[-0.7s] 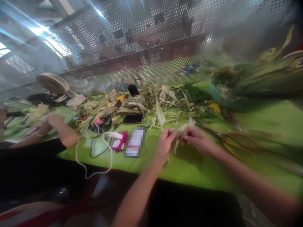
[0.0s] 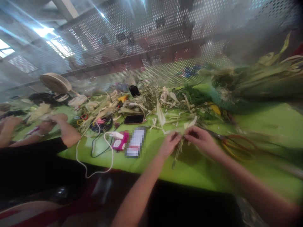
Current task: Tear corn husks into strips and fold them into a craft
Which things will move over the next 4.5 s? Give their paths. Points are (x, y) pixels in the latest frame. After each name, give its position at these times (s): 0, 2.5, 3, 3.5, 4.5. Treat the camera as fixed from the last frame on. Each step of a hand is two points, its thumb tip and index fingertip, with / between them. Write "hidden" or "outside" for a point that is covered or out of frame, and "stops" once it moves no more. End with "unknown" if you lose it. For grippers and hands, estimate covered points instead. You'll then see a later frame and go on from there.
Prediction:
pale corn husk craft: (183, 134) (169, 127) (168, 126) (169, 126) (173, 125)
yellow-handled scissors: (224, 140) (200, 151) (193, 150) (192, 144) (229, 133)
left hand: (182, 135)/(181, 139) (169, 131)/(169, 133) (167, 129)/(168, 132) unknown
right hand: (184, 136)/(185, 137) (204, 163)/(198, 144) (196, 156)/(192, 144) (192, 150)/(190, 138) (230, 135)/(227, 128)

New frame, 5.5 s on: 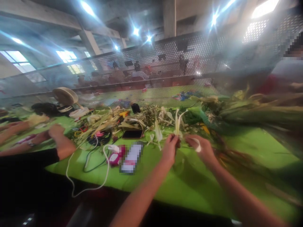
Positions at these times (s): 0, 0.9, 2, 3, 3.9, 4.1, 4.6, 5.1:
pale corn husk craft: (179, 135) (180, 138) (186, 140) (188, 138) (181, 142) (181, 142) (185, 145) (181, 141)
left hand: (179, 136)/(178, 139) (178, 137)/(177, 140) (186, 143)/(185, 142) (187, 145)/(189, 143) (181, 140)/(180, 139) (181, 143)/(178, 139) (187, 147)/(183, 143) (181, 140)/(180, 138)
right hand: (187, 139)/(184, 140) (191, 138)/(194, 143) (188, 138)/(191, 142) (188, 141)/(187, 139) (186, 141)/(187, 141) (185, 143)/(188, 144) (189, 139)/(189, 140) (190, 136)/(187, 135)

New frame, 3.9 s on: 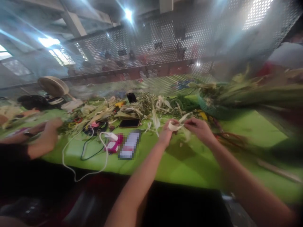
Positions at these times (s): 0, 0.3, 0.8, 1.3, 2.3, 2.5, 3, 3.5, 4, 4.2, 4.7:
pale corn husk craft: (179, 126) (178, 126) (183, 128) (178, 125) (174, 124) (173, 125) (177, 125) (179, 125) (178, 124) (177, 125) (181, 125)
left hand: (178, 125)/(178, 124) (179, 127)/(176, 123) (184, 130)/(181, 127) (179, 124)/(177, 123) (173, 121)/(172, 121) (174, 122)/(174, 121) (178, 125)/(176, 122) (181, 131)/(181, 122) (177, 122)/(177, 123) (176, 122)/(174, 123) (181, 127)/(182, 126)
right hand: (183, 124)/(184, 125) (183, 126)/(185, 128) (186, 122)/(186, 124) (188, 119)/(185, 119) (180, 135)/(176, 137) (183, 132)/(179, 130) (182, 130)/(181, 129) (186, 124)/(184, 127) (185, 128)/(182, 124) (184, 132)/(176, 128) (186, 126)/(184, 127)

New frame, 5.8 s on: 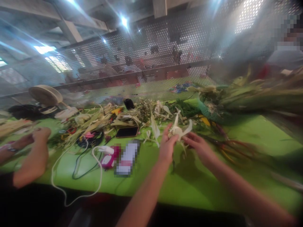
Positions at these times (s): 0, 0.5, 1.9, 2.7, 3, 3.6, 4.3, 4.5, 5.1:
pale corn husk craft: (178, 132) (178, 134) (187, 135) (184, 136) (183, 137) stops
left hand: (178, 135)/(171, 125) (179, 137)/(176, 136) (189, 139)/(189, 138) (185, 137)/(186, 140) (187, 139)/(185, 142) (185, 145)/(183, 138) (188, 143)/(184, 139) (187, 143)/(184, 138) (185, 146)/(183, 141)
right hand: (183, 137)/(180, 133) (185, 141)/(181, 139) (189, 136)/(188, 134) (191, 130)/(188, 131) (191, 133)/(187, 134) (187, 142)/(185, 142) (189, 140)/(185, 140) (188, 141)/(184, 140) (186, 143)/(182, 143)

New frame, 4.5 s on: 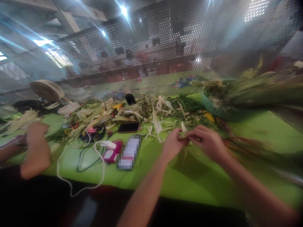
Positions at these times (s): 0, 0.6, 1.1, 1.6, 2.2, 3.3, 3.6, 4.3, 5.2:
pale corn husk craft: (184, 134) (184, 135) (184, 134) (183, 135) (172, 131) (173, 131) (171, 131) (176, 133) (187, 138)
left hand: (190, 139)/(186, 134) (187, 142)/(186, 137) (187, 142)/(184, 141) (188, 141)/(185, 139) (173, 125)/(170, 127) (173, 125)/(169, 128) (171, 125)/(169, 129) (178, 127)/(176, 130) (196, 148)/(193, 144)
right hand: (191, 137)/(186, 136) (189, 139)/(184, 139) (188, 142)/(180, 141) (187, 139)/(183, 137) (181, 144)/(179, 143) (183, 152)/(180, 154) (180, 147)/(179, 147) (193, 131)/(192, 133) (186, 137)/(185, 136)

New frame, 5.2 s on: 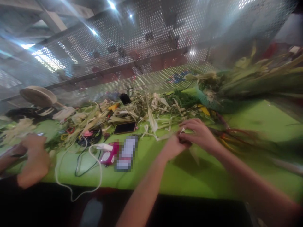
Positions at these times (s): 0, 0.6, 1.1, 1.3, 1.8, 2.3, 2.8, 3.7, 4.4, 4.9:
pale corn husk craft: (183, 134) (194, 144) (172, 128) (175, 128) (175, 129) (173, 126) (172, 129) (178, 127) (184, 131) (177, 127)
left hand: (192, 144)/(189, 140) (201, 151)/(200, 152) unknown
right hand: (181, 133)/(181, 132) (190, 123)/(189, 125) (182, 130)/(181, 128) (182, 131)/(180, 130) (184, 130)/(185, 133) (184, 127)/(186, 122) (179, 137)/(184, 142) (185, 126)/(189, 129) (187, 126)/(190, 129) (180, 128)/(182, 133)

